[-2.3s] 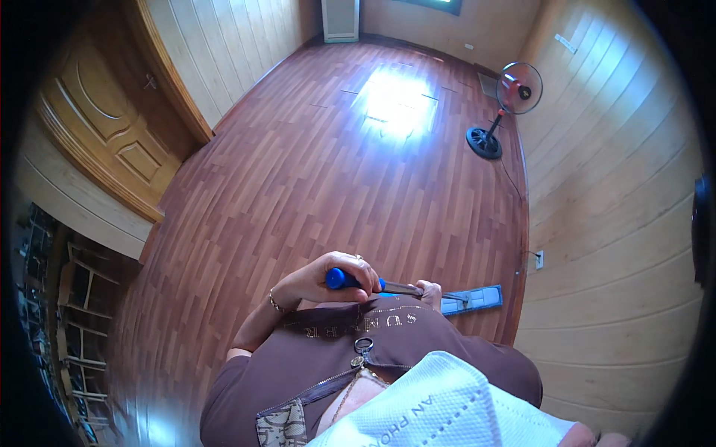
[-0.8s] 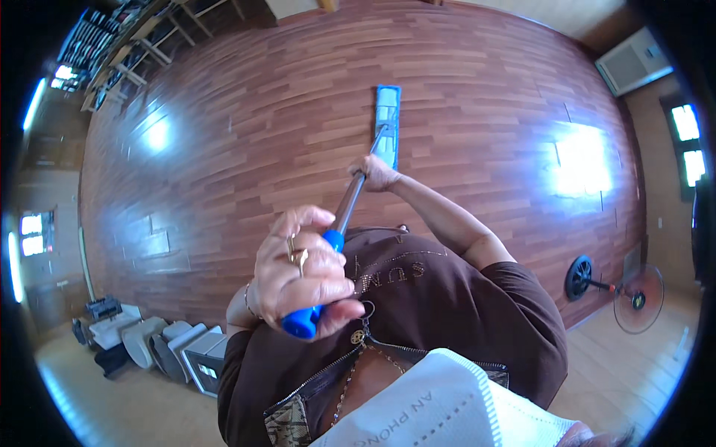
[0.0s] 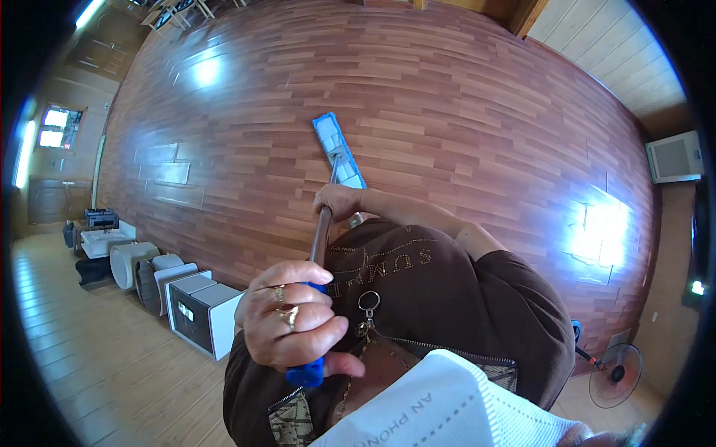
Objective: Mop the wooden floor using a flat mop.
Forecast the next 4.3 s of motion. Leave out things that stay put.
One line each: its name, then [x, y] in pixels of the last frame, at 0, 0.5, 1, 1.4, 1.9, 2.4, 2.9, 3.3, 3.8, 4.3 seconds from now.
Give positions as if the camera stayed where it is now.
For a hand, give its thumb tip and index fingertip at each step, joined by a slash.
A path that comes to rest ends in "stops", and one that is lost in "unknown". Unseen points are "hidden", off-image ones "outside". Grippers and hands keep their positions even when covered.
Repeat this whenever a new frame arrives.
blue flat mop with metal handle: [324, 218] [374, 168] [470, 179] [487, 225] [449, 233] [463, 189] [472, 139] [424, 100] [351, 118] [319, 156]
left hand: [370, 372]/[343, 326] [355, 288]/[343, 245] [430, 215]/[441, 204] [453, 217]/[463, 209] [431, 182]/[440, 180] [430, 134]/[436, 133] [431, 133]/[437, 124] [397, 124]/[399, 111] [379, 156]/[373, 147] [367, 170]/[356, 165]
right hand: [325, 221]/[324, 215] [376, 169]/[377, 166] [469, 179]/[474, 179] [484, 232]/[486, 233] [445, 249]/[446, 250] [459, 210]/[462, 216] [481, 154]/[480, 149] [432, 113]/[430, 108] [345, 130]/[346, 123] [317, 171]/[315, 166]

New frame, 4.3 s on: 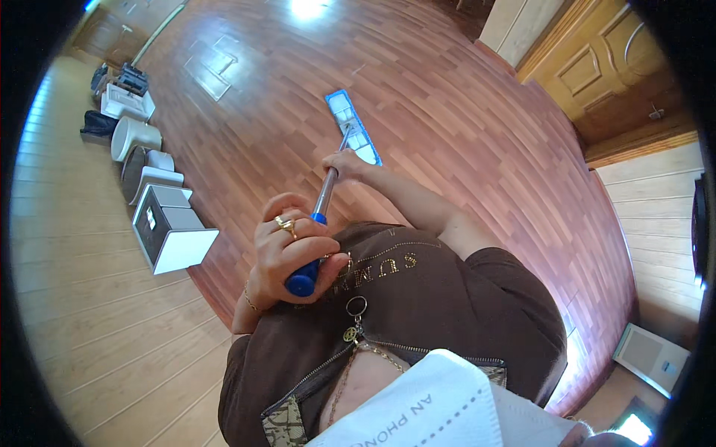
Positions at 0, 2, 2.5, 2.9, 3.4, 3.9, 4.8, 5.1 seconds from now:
blue flat mop with metal handle: [330, 181] [437, 176] [460, 82] [452, 78] [472, 132] [463, 126] [350, 108] [327, 132]
left hand: [343, 255]/[335, 249] [393, 273]/[414, 274] [491, 145]/[490, 131] [471, 124]/[477, 109] [467, 151]/[463, 142] [461, 143]/[457, 133] [350, 118]/[351, 116] [326, 146]/[326, 140]
right hand: [328, 179]/[329, 172] [419, 166]/[421, 156] [500, 145]/[500, 118] [465, 113]/[480, 107] [507, 172]/[513, 173] [487, 154]/[484, 159] [390, 140]/[383, 110] [388, 145]/[374, 119]

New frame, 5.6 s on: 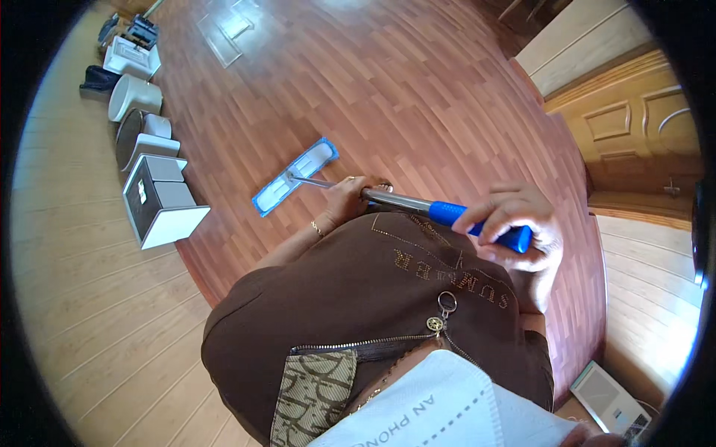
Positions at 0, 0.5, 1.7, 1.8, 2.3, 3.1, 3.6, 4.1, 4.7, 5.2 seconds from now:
blue flat mop with metal handle: [380, 197] [426, 174] [487, 278] [490, 272] [495, 183] [368, 112] [346, 140] [414, 182] [446, 300] [404, 364]
left hand: [372, 192]/[368, 190] [421, 163]/[418, 162] [460, 275]/[469, 269] [467, 271]/[478, 263] [498, 182]/[491, 176] [375, 114]/[361, 108] [350, 142]/[338, 142] [416, 186]/[402, 178] [440, 279]/[444, 278] [392, 331]/[400, 332]
right hand: [478, 257]/[488, 243] [479, 273]/[493, 268] [472, 391]/[471, 389] [479, 384]/[476, 381] [475, 223]/[484, 221] [387, 161]/[389, 153] [398, 180]/[399, 175] [434, 276]/[440, 266] [401, 355]/[405, 360] [375, 411]/[375, 424]

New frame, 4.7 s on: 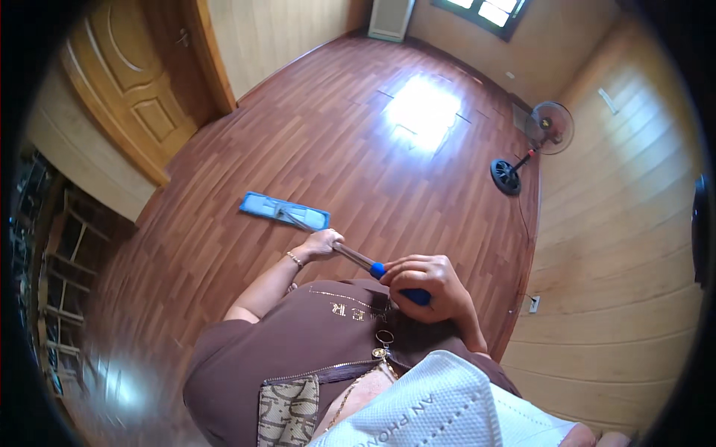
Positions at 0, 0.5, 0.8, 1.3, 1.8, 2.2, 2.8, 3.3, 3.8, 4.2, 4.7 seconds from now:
blue flat mop with metal handle: [346, 251] [421, 265] [434, 277] [387, 261] [307, 296] [256, 359] [240, 408] [265, 398] [331, 381] [410, 372] [311, 405]
left hand: [341, 252]/[338, 248] [407, 276]/[406, 267] [413, 290]/[411, 279] [370, 272]/[362, 262] [308, 291]/[296, 287] [265, 339]/[256, 339] [239, 390]/[236, 395] [264, 378]/[257, 385] [317, 356]/[316, 351] [320, 362]/[318, 350] outside
right hand: [396, 294]/[398, 290] [453, 310]/[473, 296] [524, 340]/[535, 308] [470, 281]/[473, 276] [348, 326]/[356, 317] [287, 406]/[279, 395] [260, 437]/[262, 430] [293, 429]/[292, 425] outside outside [324, 419]/[318, 403]

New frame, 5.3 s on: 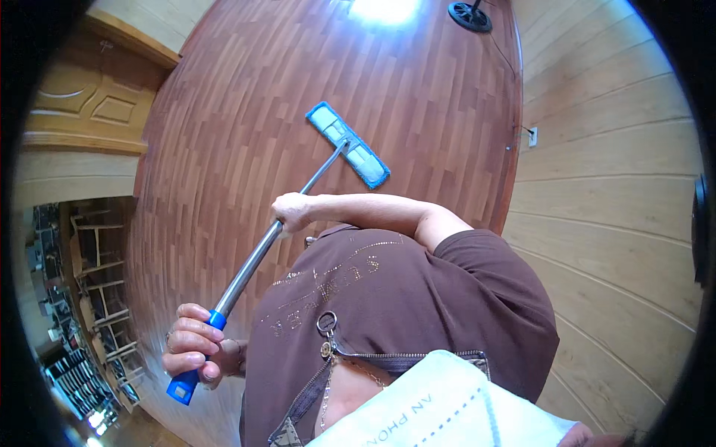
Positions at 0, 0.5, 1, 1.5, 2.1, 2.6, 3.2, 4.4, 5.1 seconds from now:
blue flat mop with metal handle: [272, 234] [363, 173] [392, 167] [391, 145] [422, 68] [406, 62] [325, 140] [360, 61] [402, 65]
left hand: [215, 378]/[199, 358] [280, 280]/[279, 251] [301, 164]/[309, 143] [310, 103]/[320, 91] [394, 57]/[396, 46] [416, 69]/[410, 60] [444, 134]/[384, 108] [373, 81]/[363, 67] [382, 72]/[373, 61]
right hand: [283, 234]/[286, 229] [360, 180]/[363, 176] [385, 172]/[396, 183] [393, 169]/[399, 172] [412, 87]/[423, 91] [408, 76]/[405, 74] [325, 179]/[322, 175] [356, 81]/[355, 76] [401, 83]/[407, 74]

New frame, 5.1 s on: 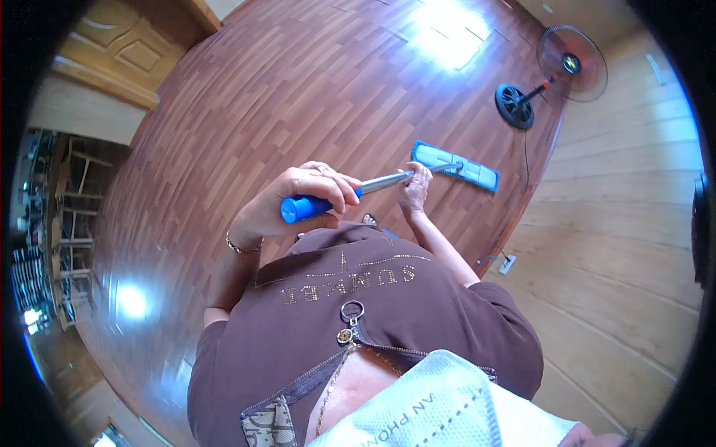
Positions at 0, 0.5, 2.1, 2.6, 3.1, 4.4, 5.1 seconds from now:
blue flat mop with metal handle: [397, 178] [383, 170] [228, 248] [271, 138] [343, 87] [238, 178] [288, 121]
left hand: [343, 231]/[340, 214] [365, 249]/[361, 227] [254, 361]/[216, 358] [257, 208]/[239, 194] [308, 133]/[305, 117] [298, 196]/[246, 209] [301, 135]/[279, 138]
right hand: [400, 173]/[410, 166] [391, 157]/[382, 146] [252, 232]/[249, 229] [288, 142]/[285, 139] [355, 97]/[351, 92] [269, 176]/[268, 179] [347, 35]/[278, 1]

